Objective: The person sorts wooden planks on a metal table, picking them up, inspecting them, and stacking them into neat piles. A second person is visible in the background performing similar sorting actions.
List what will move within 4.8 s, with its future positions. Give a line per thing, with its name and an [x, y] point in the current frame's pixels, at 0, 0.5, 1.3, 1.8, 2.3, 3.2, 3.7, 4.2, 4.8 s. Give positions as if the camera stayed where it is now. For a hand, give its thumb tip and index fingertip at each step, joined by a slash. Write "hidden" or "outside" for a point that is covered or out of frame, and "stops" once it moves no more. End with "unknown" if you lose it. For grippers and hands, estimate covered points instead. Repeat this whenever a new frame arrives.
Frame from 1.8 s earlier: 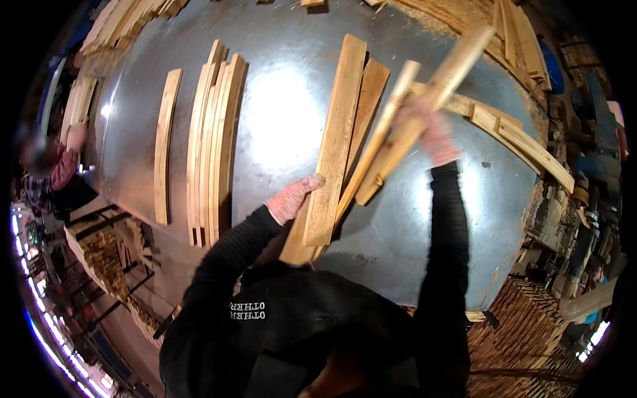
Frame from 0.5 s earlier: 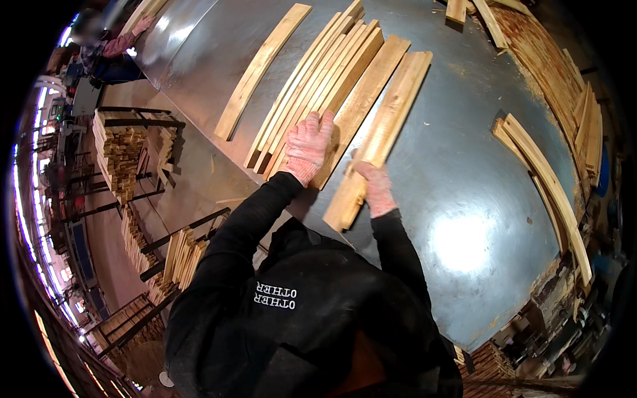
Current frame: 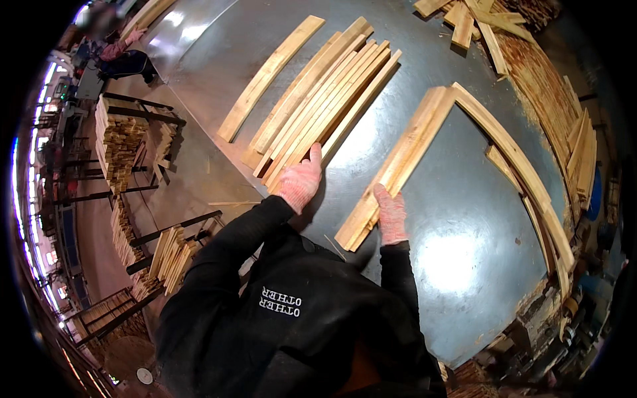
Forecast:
pale wooden plank: [267, 75] [267, 75] [247, 55] [237, 62] stops
wide wooden plank: [360, 107] [344, 131] hidden hidden hidden hidden hidden hidden hidden
few wooden planks: [400, 164] [393, 123] [348, 117] [351, 92] [351, 92] hidden hidden hidden hidden
pair of wooden planks: hidden hidden [448, 72] [466, 94] [486, 130] [475, 160] [396, 100] [389, 135] [361, 114]
long wooden plank: hidden hidden hidden hidden hidden [393, 222] [387, 201] [376, 205] [466, 129]
brown wooden plank: hidden hidden hidden hidden hidden [434, 250] [432, 199] stops
left hand: [320, 176]/[313, 147] [292, 158]/[289, 134] [217, 110]/[211, 97] [306, 158]/[318, 147] [407, 150]/[415, 131] [421, 207]/[414, 182] [389, 139]/[380, 121] [380, 162]/[375, 154] [330, 151]/[321, 124]
right hand: [377, 187]/[379, 185] [365, 146]/[362, 146] [303, 135]/[338, 135] [466, 113]/[485, 91] [466, 208]/[481, 189] [380, 228]/[377, 219] [445, 231]/[462, 226] [407, 213]/[409, 187] [419, 233]/[427, 223]

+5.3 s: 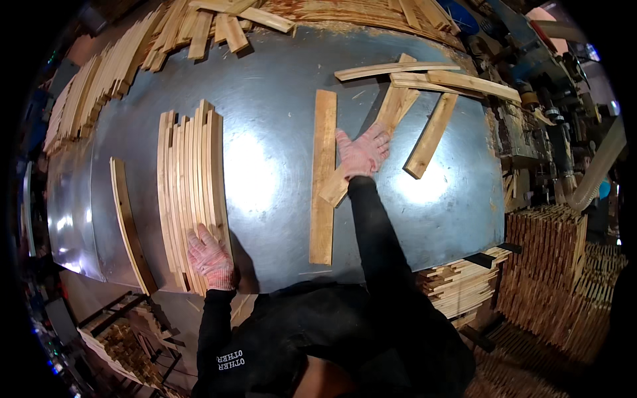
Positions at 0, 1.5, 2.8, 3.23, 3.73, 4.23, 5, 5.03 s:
large bundle of wooden planks: [190, 194] [190, 194] [207, 205] [215, 209] [221, 210] [213, 200] stops
two wooden planks: [383, 124] [281, 170] [250, 188] hidden hidden hidden hidden hidden
knotty wooden plank: hidden hidden [203, 206] [203, 206] [201, 217] [175, 212] [126, 254] [126, 254]
left hand: [220, 237]/[198, 222] [293, 218]/[283, 197] [205, 265]/[184, 262] [222, 287]/[232, 291] [229, 285]/[229, 290] [206, 262]/[189, 257] [167, 265]/[145, 267] [176, 275]/[156, 279]
right hand: [337, 140]/[373, 126] [300, 227]/[304, 198] [234, 222]/[253, 180] [205, 116]/[206, 91] [194, 123]/[198, 101] [153, 109]/[159, 104] [224, 136]/[233, 114] [216, 124]/[226, 98]

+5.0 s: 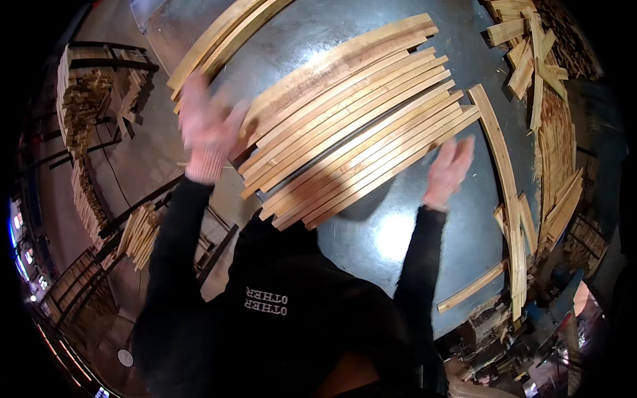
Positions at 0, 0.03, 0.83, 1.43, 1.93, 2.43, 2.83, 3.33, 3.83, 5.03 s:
large bundle of wooden planks: [348, 121] [348, 121] [348, 121] [348, 121] [352, 123] [357, 118] [563, 56] [350, 96] [290, 65] [327, 84]
dark-streaked wooden plank: hidden hidden outside [270, 4] [270, 4] [270, 4] [270, 4] [270, 4] hidden hidden
long wooden plank: [505, 179] [505, 179] [505, 179] [473, 115] [393, 165] hidden hidden hidden hidden hidden
bunch of three wooden planks: hidden hidden hidden hidden [539, 246] [539, 246] [539, 246] [539, 246] [539, 246] [512, 254]
left hand: [244, 109]/[217, 81] [240, 132]/[212, 106] [253, 10]/outside [286, 66]/[273, 32] [300, 111]/[279, 98] [367, 78]/[357, 53] unknown
right hand: [451, 130]/[469, 125] [462, 116]/[483, 112] [416, 163]/[446, 143] [476, 182]/[489, 177] [324, 204]/[326, 197] [399, 147]/[415, 144] [595, 162]/[587, 112] [373, 135]/[397, 126] [470, 186]/[494, 206] [477, 265]/[488, 254]

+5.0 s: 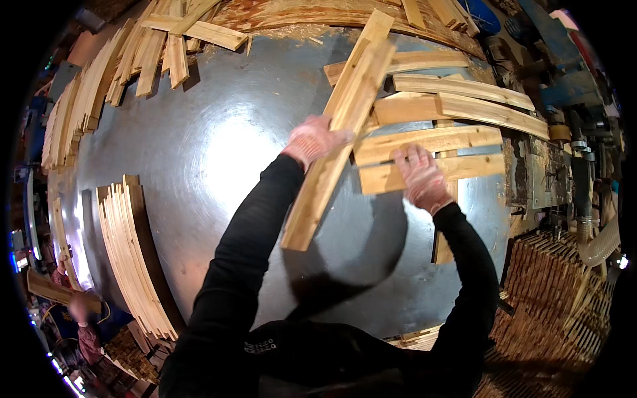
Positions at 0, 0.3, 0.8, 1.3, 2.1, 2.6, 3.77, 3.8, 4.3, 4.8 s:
bunch of three wooden planks: [336, 144] [270, 237] [234, 278] [220, 246] [156, 252] [162, 264] [162, 264] [162, 264] [152, 264] [149, 256]
long pale wooden plank: hidden hidden hidden hidden [333, 114] [378, 91] [198, 245] [197, 248] [176, 239] hidden
pair of knotty wooden planks: hidden hidden hidden hidden [437, 188] [433, 189] [289, 221] [288, 220] [207, 261] [171, 241]
knotty wooden plank: hidden hidden hidden hidden hidden hidden [303, 225] [301, 222] [258, 252] [258, 252]
left hand: [351, 136]/[332, 125] [266, 232]/[280, 227] [262, 293]/[250, 281] [263, 276]/[244, 245] [175, 287]/[151, 277] [330, 116]/[326, 94] [212, 276]/[218, 271] [207, 275]/[213, 271] [186, 292]/[162, 281] [136, 281]/[159, 282]
right hand: [405, 176]/[399, 151] [349, 242]/[360, 205] [269, 267]/[275, 248] [241, 234]/[256, 214] [403, 196]/[443, 190] [426, 190]/[462, 183] [287, 287]/[313, 258] [289, 285]/[314, 256] [220, 306]/[221, 270] [178, 288]/[187, 262]

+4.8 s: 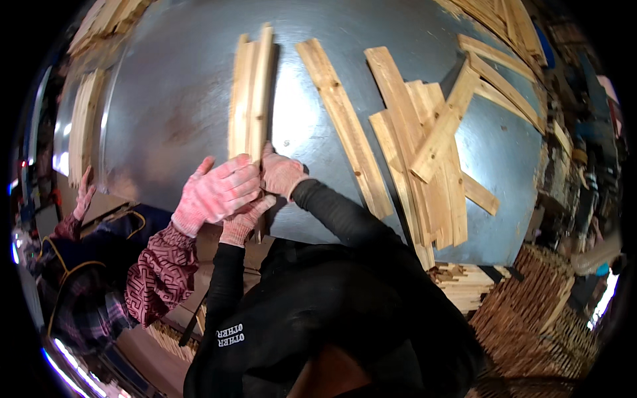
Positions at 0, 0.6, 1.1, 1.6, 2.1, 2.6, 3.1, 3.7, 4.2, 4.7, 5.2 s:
bunch of three wooden planks: [249, 119] [176, 119] [176, 119] hidden hidden hidden hidden hidden hidden hidden hidden
streaked wooden plank: [346, 124] [338, 140] [362, 135] [362, 135] [362, 135] hidden hidden hidden hidden hidden hidden
knotty wooden plank: [446, 119] [453, 118] [335, 157] [279, 122] [281, 133] [255, 127] [257, 132] [264, 109] [264, 109] [264, 109] hidden
pair of brown wooden planks: [406, 144] [406, 144] [403, 138] [381, 128] [310, 132] [281, 132] [277, 139] [276, 110] [276, 110] [276, 110] hidden
bunch of knotty wooden planks: [443, 169] [443, 169] [443, 169] [443, 169] [443, 169] [434, 153] [427, 170] [442, 154] [415, 142] [294, 128] [245, 109]
short wooden plank: [474, 191] [474, 191] [474, 191] [474, 191] [474, 191] [474, 191] [474, 191] [474, 191] [474, 191] [387, 102] hidden
left hand: [205, 155]/[245, 157] [312, 182]/[315, 168] [355, 177]/[353, 174] [316, 181]/[299, 182] [308, 172]/[304, 165] [283, 178]/[261, 163] [259, 199]/[245, 191] [239, 183]/[210, 169] [371, 178]/[364, 166] [309, 176]/[299, 165] [269, 176]/[242, 163]
right hand: [254, 175]/[268, 150] [376, 132]/[412, 117] [387, 187]/[424, 164] [384, 168]/[379, 156] [319, 196]/[335, 164] [419, 204]/[451, 177] [411, 218]/[447, 185] [409, 186]/[449, 153] [386, 169]/[422, 143] [399, 145]/[417, 118] [425, 30]/outside

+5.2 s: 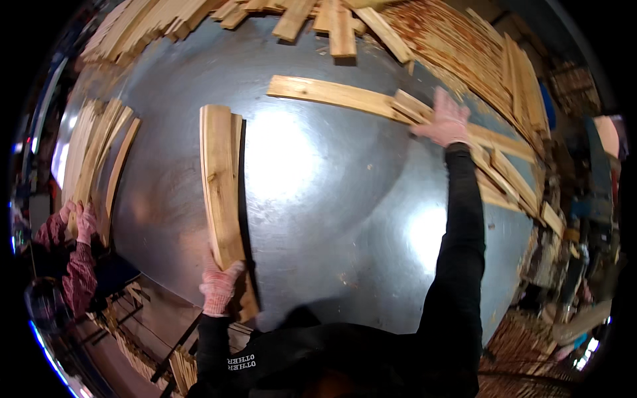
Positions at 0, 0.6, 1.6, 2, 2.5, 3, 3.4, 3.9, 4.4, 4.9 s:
bunch of knotty wooden planks: [225, 204] [224, 196] [211, 204] [180, 206] [179, 203] hidden hidden hidden hidden hidden
smooth wooden plank: [343, 97] [276, 181] [300, 208] hidden hidden hidden hidden hidden hidden hidden
two long wooden planks: hidden hidden hidden [436, 185] [395, 271] [494, 251] [469, 256] [382, 270] [298, 280] [246, 266]
bunch of brown wooden planks: hidden hidden hidden [497, 155] [497, 155] [506, 163] [479, 202] [319, 225] [217, 243] [216, 251]
left hand: [242, 267]/[220, 247] [237, 234]/[202, 222] [242, 267]/[205, 234] [195, 283]/[163, 258] [276, 180]/[264, 149] [480, 150]/[469, 117] [439, 228]/[425, 187] [293, 284]/[289, 279] [228, 275]/[228, 268] [241, 290]/[225, 275]
right hand: [417, 129]/[441, 90] [303, 260]/[302, 231] [291, 154]/[318, 150] [289, 187]/[312, 148] [395, 278]/[404, 250] [491, 241]/[492, 237] [446, 241]/[461, 234] [345, 264]/[384, 253] [291, 242]/[345, 207] [252, 275]/[277, 249]

